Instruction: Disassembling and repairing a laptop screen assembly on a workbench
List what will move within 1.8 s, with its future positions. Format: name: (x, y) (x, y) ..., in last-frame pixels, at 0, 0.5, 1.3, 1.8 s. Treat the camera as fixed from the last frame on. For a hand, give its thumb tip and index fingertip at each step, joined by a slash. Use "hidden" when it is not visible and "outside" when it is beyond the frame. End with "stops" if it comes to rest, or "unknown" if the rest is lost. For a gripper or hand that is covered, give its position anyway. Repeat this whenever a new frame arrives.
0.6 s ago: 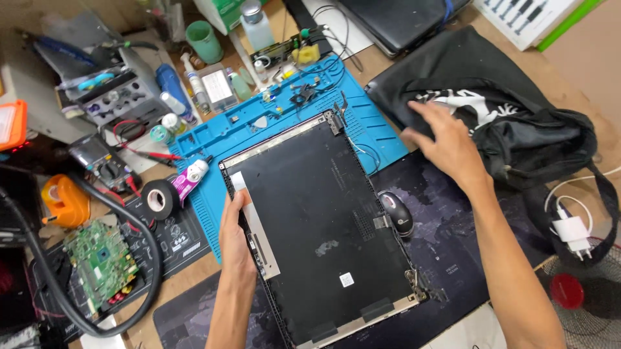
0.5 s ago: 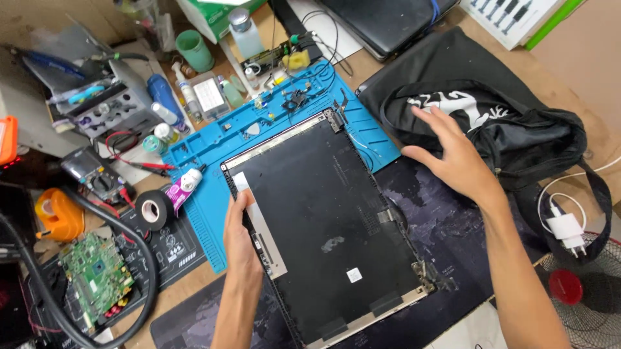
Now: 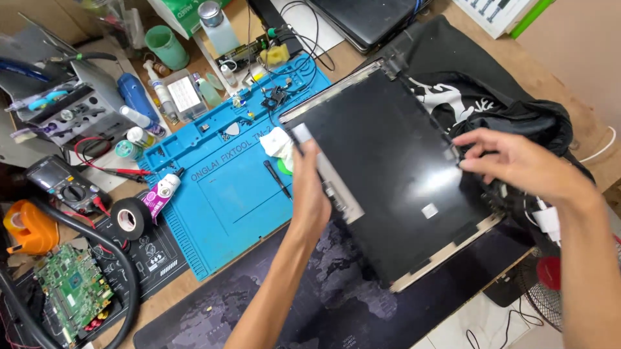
black laptop screen assembly: (390, 174) (453, 117) (420, 125) (420, 125)
left hand: (312, 144)/(298, 137) (374, 111)/(369, 111) (279, 172)/(319, 154) (214, 254)/(212, 213)
right hand: (463, 165)/(450, 145) (508, 100)/(496, 89) (305, 212)/(284, 176) (214, 220)/(198, 207)

